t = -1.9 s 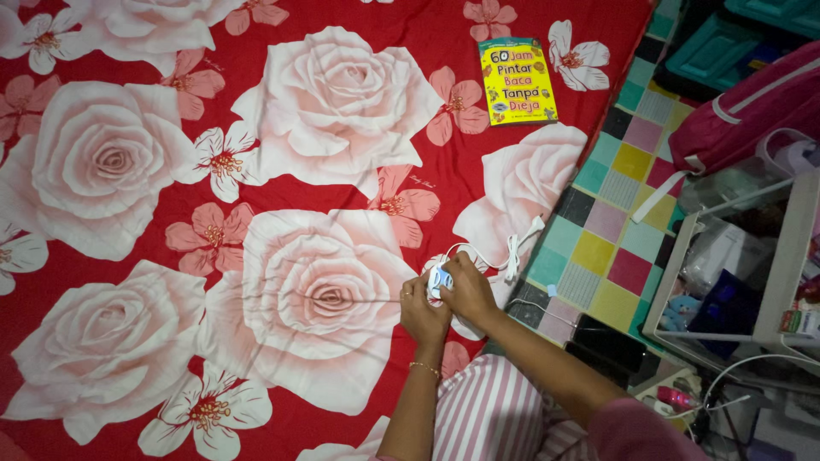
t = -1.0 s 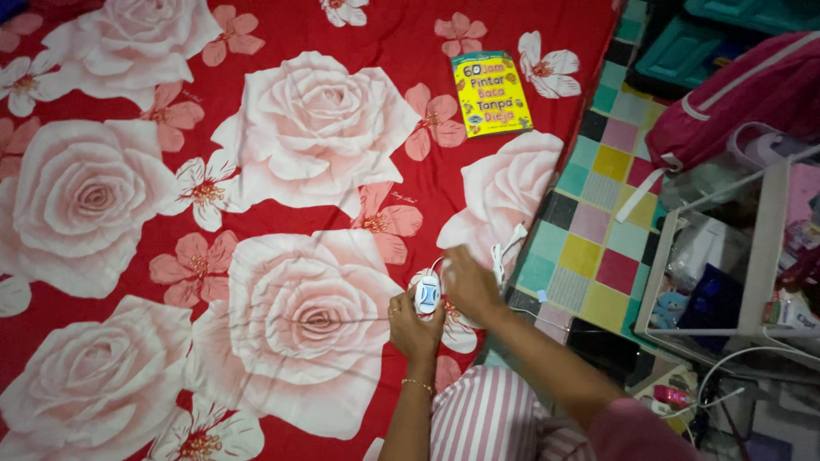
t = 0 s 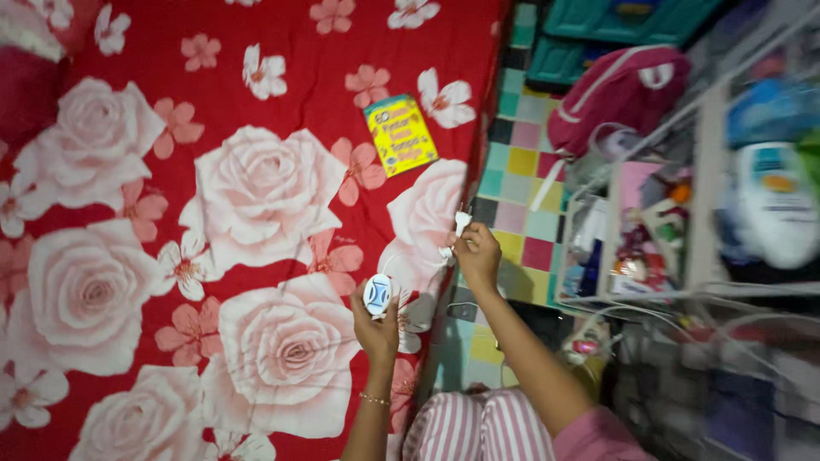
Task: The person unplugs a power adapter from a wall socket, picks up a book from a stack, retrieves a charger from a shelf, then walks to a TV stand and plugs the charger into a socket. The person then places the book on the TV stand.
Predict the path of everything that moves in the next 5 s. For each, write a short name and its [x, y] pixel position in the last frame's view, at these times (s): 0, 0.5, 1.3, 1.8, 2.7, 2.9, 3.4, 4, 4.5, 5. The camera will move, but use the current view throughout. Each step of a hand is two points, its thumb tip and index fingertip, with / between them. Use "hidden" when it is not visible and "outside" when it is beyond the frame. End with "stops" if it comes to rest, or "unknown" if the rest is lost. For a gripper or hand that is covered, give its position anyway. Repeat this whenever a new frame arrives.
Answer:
left hand: [396, 298]/[370, 283] [433, 306]/[378, 248] unknown
right hand: [456, 240]/[464, 229] [624, 201]/[644, 195] unknown

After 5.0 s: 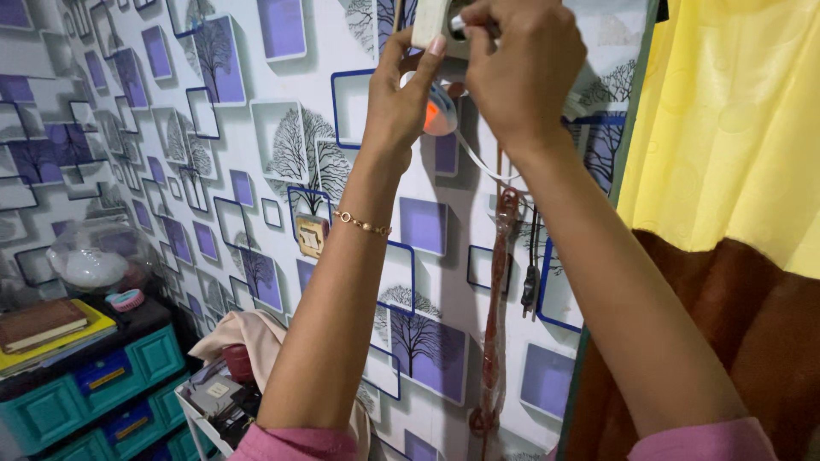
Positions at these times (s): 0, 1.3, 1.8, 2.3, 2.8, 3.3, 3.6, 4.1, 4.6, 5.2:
white and blue corded mosquito repeller: [434, 109] [439, 278] [471, 316] [494, 321] [489, 321] [495, 318] [497, 321] [497, 312] [502, 308] hidden
left hand: [439, 44]/[437, 33] [430, 263]/[432, 255] [430, 323]/[451, 297] [484, 351]/[465, 311] [488, 347]/[466, 312] [478, 351]/[468, 312] [487, 355]/[474, 316] [478, 376]/[469, 332] [447, 417]/[444, 400] outside
right hand: [477, 24]/[471, 13] [465, 301]/[475, 274] [500, 320]/[495, 292] [530, 327]/[511, 313] [525, 328]/[506, 307] [527, 335]/[513, 317] [523, 348]/[519, 318] [523, 358]/[513, 335] [485, 410]/[480, 397] outside

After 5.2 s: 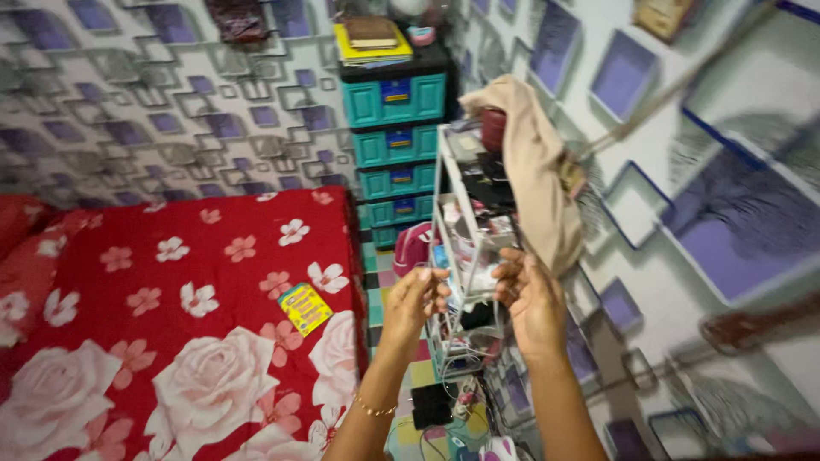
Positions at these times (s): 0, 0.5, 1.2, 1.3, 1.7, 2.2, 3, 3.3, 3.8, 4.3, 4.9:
green children's book with yellow back: [374, 49] [374, 49] [374, 49] [374, 49] [374, 49] [374, 49] [374, 49] [374, 49] [363, 16] outside outside
left hand: [425, 275]/[444, 277] [311, 288]/[324, 284] [303, 240]/[314, 238] [304, 224]/[314, 222] [323, 150]/[331, 150] [336, 117]/[345, 118] [334, 50]/[340, 51] [343, 51]/[344, 49] [347, 43]/[336, 30] [349, 44]/[346, 29] [349, 44]/[346, 30]
right hand: [533, 259]/[506, 255] [424, 246]/[410, 247] [368, 204]/[360, 203] [364, 192]/[356, 192] [365, 113]/[360, 112] [382, 81]/[378, 80] [395, 35]/[394, 34] [409, 36]/[408, 41] [406, 37]/[407, 44] [395, 27]/[400, 42] [393, 25]/[400, 42]

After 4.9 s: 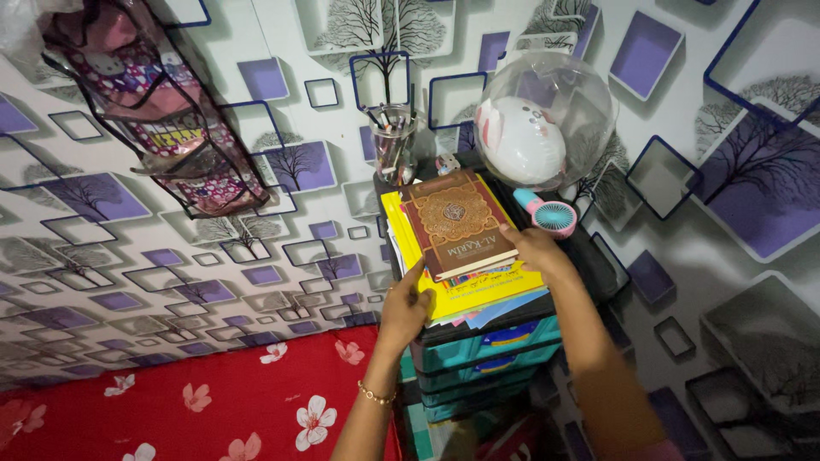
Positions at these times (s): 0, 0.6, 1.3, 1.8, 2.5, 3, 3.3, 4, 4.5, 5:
brown Al-Karim book with thin colorful booklet: [457, 224] [453, 225] [410, 242] [372, 270] [333, 296] [341, 291] [366, 282] [424, 258] [467, 243] [514, 283]
green children's book with yellow back: [463, 250] [463, 250] [463, 250] [464, 244] [453, 247] [444, 237] [455, 206] [577, 161] [524, 112] [477, 198]
left hand: [429, 295]/[421, 261] [411, 264]/[414, 264] [400, 262]/[388, 263] [347, 299]/[343, 286] [308, 331]/[303, 306] [316, 328]/[313, 304] [338, 314]/[335, 293] [400, 278]/[391, 264] [445, 253]/[434, 247] [429, 232]/[447, 224]
right hand: [502, 228]/[509, 244] [493, 242]/[498, 249] [454, 263]/[461, 266] [443, 292]/[449, 258] [424, 328]/[428, 256] [471, 292]/[458, 268] [500, 254]/[492, 239] [676, 137]/[741, 86] [635, 25]/outside [517, 89]/[506, 64]

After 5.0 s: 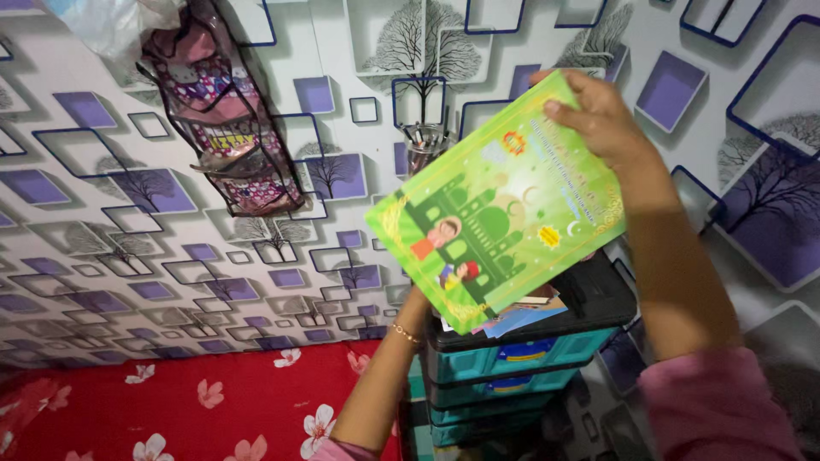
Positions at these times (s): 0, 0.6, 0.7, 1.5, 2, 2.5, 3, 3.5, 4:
brown Al-Karim book with thin colorful booklet: [533, 298] [520, 283] [518, 279] [502, 260] stops
green children's book with yellow back: [505, 205] [475, 261] [473, 272] [419, 370] outside outside outside outside outside
left hand: [453, 243]/[471, 237] [386, 247]/[409, 254] [414, 271]/[422, 267] [365, 396]/[368, 373] outside outside outside outside outside
right hand: [547, 111]/[538, 89] [471, 167]/[453, 148] [455, 181]/[435, 162] [516, 338]/[513, 302] outside outside outside outside outside

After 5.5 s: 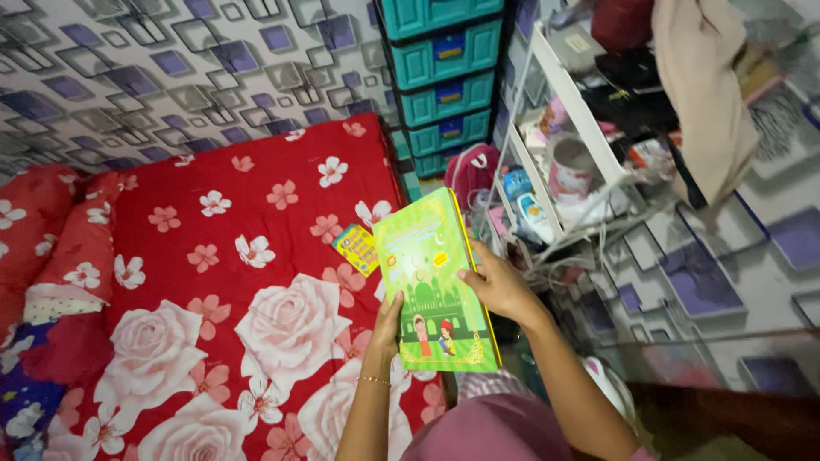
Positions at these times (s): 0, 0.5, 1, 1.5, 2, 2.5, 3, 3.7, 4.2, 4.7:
green children's book with yellow back: [436, 282] [458, 332] [500, 329] [515, 328] [528, 333] [523, 331] [523, 334] [540, 329] [528, 343] [504, 358]
white charger with cable: hidden hidden hidden [667, 193] [667, 193] [667, 193] [667, 193] [654, 201] [647, 206] [682, 267]
left hand: [402, 292]/[407, 279] [406, 315]/[419, 309] [450, 313]/[458, 309] [468, 314]/[476, 311] [481, 320]/[486, 317] [477, 319]/[485, 321] [476, 323]/[482, 319] [494, 316]/[501, 317] [481, 334]/[482, 329] [457, 348]/[459, 336]
right hand: [460, 275]/[462, 240] [502, 330]/[500, 300] [561, 318]/[552, 310] [599, 280]/[591, 273] [622, 210]/[624, 202] [604, 205]/[616, 211] [608, 191]/[611, 196] [607, 250]/[604, 244] [594, 216]/[599, 231] [656, 256]/[636, 255]

